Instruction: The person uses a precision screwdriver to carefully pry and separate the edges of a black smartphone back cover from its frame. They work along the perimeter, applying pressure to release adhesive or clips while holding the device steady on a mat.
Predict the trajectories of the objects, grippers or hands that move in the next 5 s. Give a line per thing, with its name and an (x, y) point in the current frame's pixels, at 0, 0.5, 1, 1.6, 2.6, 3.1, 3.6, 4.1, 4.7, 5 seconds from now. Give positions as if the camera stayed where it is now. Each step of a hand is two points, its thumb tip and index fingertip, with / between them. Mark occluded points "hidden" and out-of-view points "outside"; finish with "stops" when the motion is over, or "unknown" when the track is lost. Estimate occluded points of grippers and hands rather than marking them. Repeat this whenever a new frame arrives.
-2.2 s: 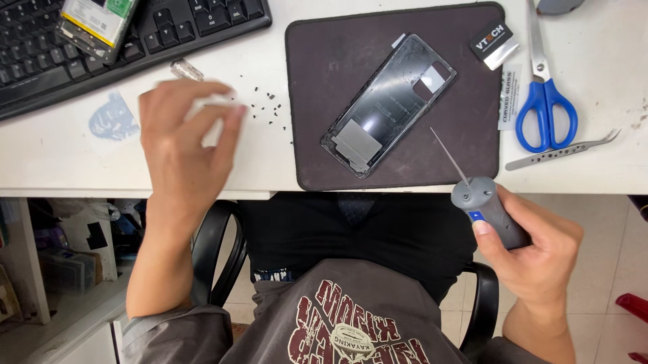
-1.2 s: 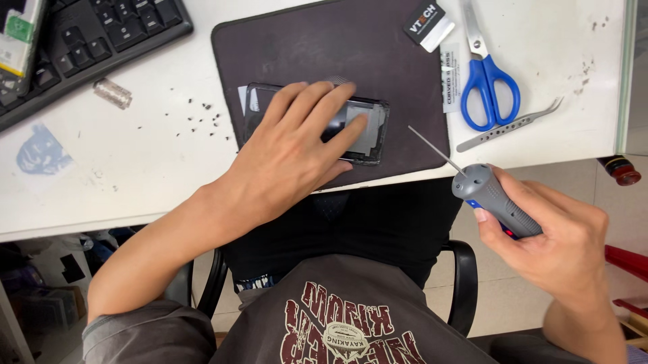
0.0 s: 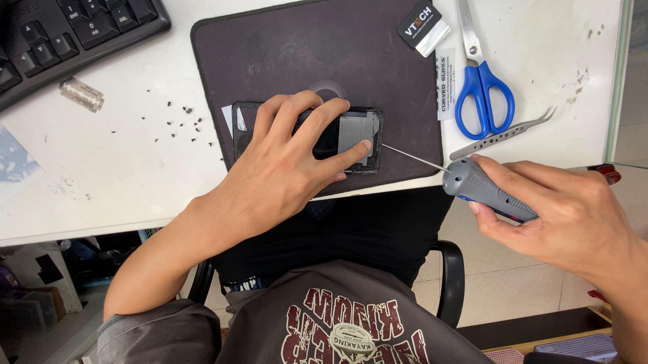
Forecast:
gray electric precision screwdriver: (485, 189) (481, 190) (479, 186) (481, 188) (479, 184) (482, 181) (467, 223) (513, 221) (510, 180) (516, 167)
left hand: (343, 177)/(365, 148) (342, 177)/(363, 148) (343, 179)/(364, 150) (342, 179)/(363, 150) (341, 178)/(361, 148) (340, 179)/(361, 150) (372, 199)/(377, 188) (133, 128)/(145, 124) (232, 166)/(221, 128) (359, 185)/(376, 138)
right hand: (482, 207)/(483, 161) (480, 209)/(478, 163) (474, 202)/(473, 156) (476, 206)/(474, 158) (473, 201)/(474, 157) (473, 199)/(477, 153) (462, 236)/(462, 193) (505, 234)/(517, 198) (502, 188)/(514, 153) (509, 178)/(514, 135)

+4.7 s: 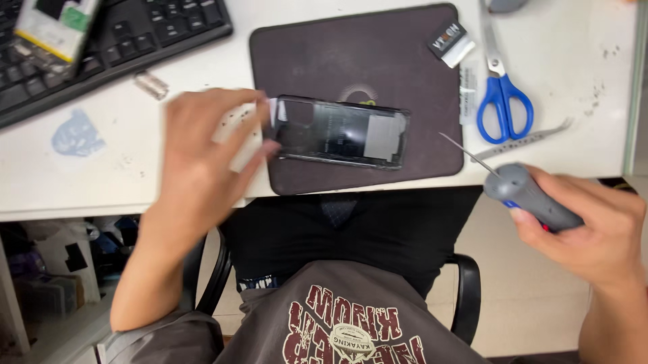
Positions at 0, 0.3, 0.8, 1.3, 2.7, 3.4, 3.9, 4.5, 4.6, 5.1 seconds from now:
gray electric precision screwdriver: (529, 195) (535, 183) (517, 179) (510, 190) (510, 191) (508, 197) (509, 197) (508, 199) (507, 201) (500, 204)
small white paper slip: (275, 112) (286, 105) (290, 89) stops
left hand: (277, 144)/(277, 107) (385, 180)/(407, 137) (380, 184)/(400, 136) stops
right hand: (520, 203)/(534, 170) (527, 193)/(536, 152) (513, 197)/(515, 154) (509, 211)/(507, 165) (507, 211)/(509, 166) (505, 217)/(501, 171) (501, 217)/(501, 171) (503, 218)/(508, 174) (502, 221)/(507, 177) (497, 224)/(500, 177)

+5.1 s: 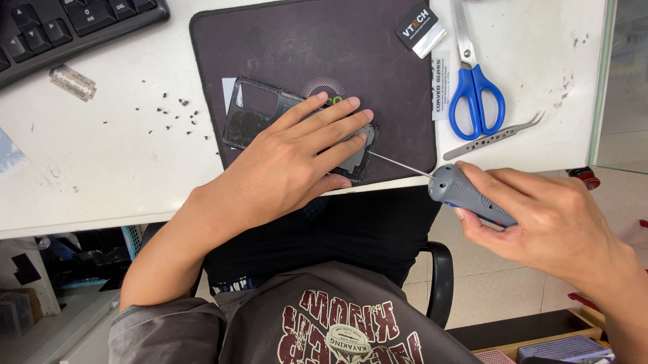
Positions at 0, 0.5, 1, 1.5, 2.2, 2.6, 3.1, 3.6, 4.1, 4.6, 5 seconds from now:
black smartphone back cover: (300, 130) (300, 130) (300, 130) (300, 131) (300, 131) (299, 130) (299, 131) (299, 131) (310, 149) stops
gray electric precision screwdriver: (470, 194) (473, 193) (472, 192) (472, 192) (471, 191) (468, 195) (466, 196) (469, 192) (476, 216) (416, 248) (447, 232)
left hand: (345, 187)/(364, 138) (345, 186)/(364, 139) (345, 186)/(363, 139) (345, 187)/(364, 138) (345, 187)/(364, 137) (344, 187)/(362, 139) (344, 188)/(362, 140) (344, 188)/(362, 140) (370, 210)/(374, 149) (340, 208)/(353, 213) (169, 139)/(170, 123)
right hand: (468, 214)/(468, 167) (470, 212)/(470, 166) (467, 213)/(469, 166) (467, 212)/(469, 166) (467, 209)/(468, 164) (466, 212)/(464, 168) (463, 213)/(461, 170) (464, 209)/(464, 165) (466, 229)/(471, 185) (414, 263)/(414, 224) (447, 241)/(442, 214)

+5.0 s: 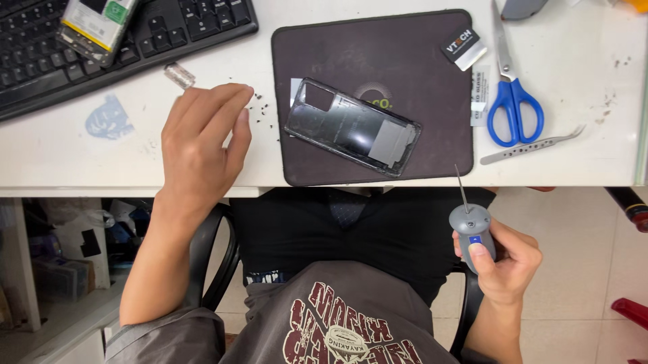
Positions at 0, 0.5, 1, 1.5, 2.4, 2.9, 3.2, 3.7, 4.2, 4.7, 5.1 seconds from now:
black smartphone back cover: (352, 127) (352, 127) (369, 103) (366, 91) (360, 96) (360, 97) (364, 100) (364, 100) (364, 100) (364, 100) (375, 102)
gray electric precision screwdriver: (473, 233) (504, 227) (521, 206) (503, 209) (500, 209) (508, 203) (506, 217) (487, 240) (538, 226) (537, 217) (536, 225)
small white paper slip: (297, 93) (297, 93) (331, 56) (357, 32) (353, 37) (353, 37) (353, 37) (353, 37) (353, 37) (353, 37) (397, 49)
left hand: (243, 112)/(247, 98) (304, 141)/(311, 115) (388, 180)/(393, 142) (376, 175)/(399, 144) (374, 175)/(399, 138) (373, 176)/(397, 139) (396, 175)/(405, 134) (369, 152)/(371, 155) (236, 107)/(233, 103) (357, 154)/(298, 148) (356, 127)/(328, 118)
right hand: (472, 240)/(469, 217) (497, 231)/(507, 210) (518, 219)/(529, 178) (503, 229)/(505, 183) (498, 230)/(502, 183) (506, 220)/(514, 175) (501, 227)/(510, 186) (483, 251)/(493, 213) (531, 236)/(546, 201) (526, 225)/(545, 188) (525, 234)/(542, 195)

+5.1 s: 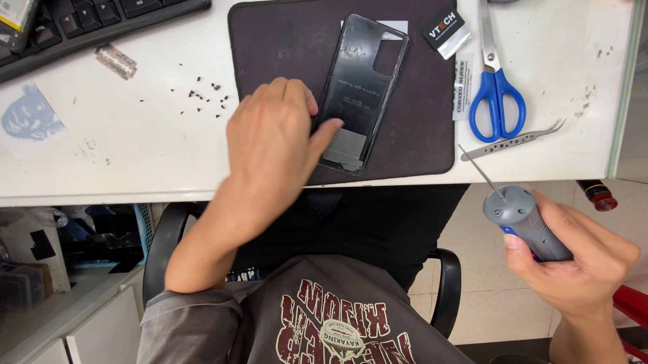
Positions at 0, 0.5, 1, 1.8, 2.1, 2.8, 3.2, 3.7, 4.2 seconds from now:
black smartphone back cover: (360, 94) (354, 90) (346, 77) stops
gray electric precision screwdriver: (523, 220) (479, 212) (448, 197) (436, 210) (436, 213) stops
small white paper slip: (385, 28) (390, 29) (372, 29) stops
left hand: (338, 120)/(306, 111) (347, 130)/(305, 102) (341, 124)/(319, 98) (342, 122)/(321, 101) stops
right hand: (512, 229)/(531, 189) (471, 218)/(484, 181) (448, 217)/(450, 171) (438, 229)/(437, 182) (436, 232)/(437, 185) (438, 232)/(438, 185) (436, 233)/(435, 186) stops

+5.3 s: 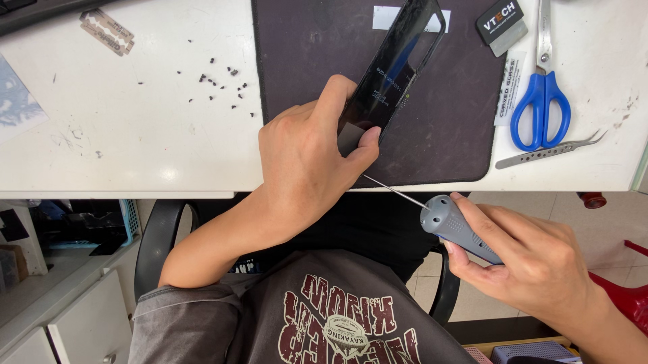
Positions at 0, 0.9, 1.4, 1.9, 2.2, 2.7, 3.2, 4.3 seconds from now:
gray electric precision screwdriver: (458, 227) (460, 223) (467, 216) (463, 221) (466, 217) (483, 199) (501, 183) (500, 180)
right hand: (455, 245)/(461, 198) (454, 242)/(462, 194) (462, 237)/(468, 188) (459, 240)/(465, 191) (462, 236)/(468, 187) (477, 217)/(487, 170) (493, 199)/(505, 153) (491, 193)/(505, 149)

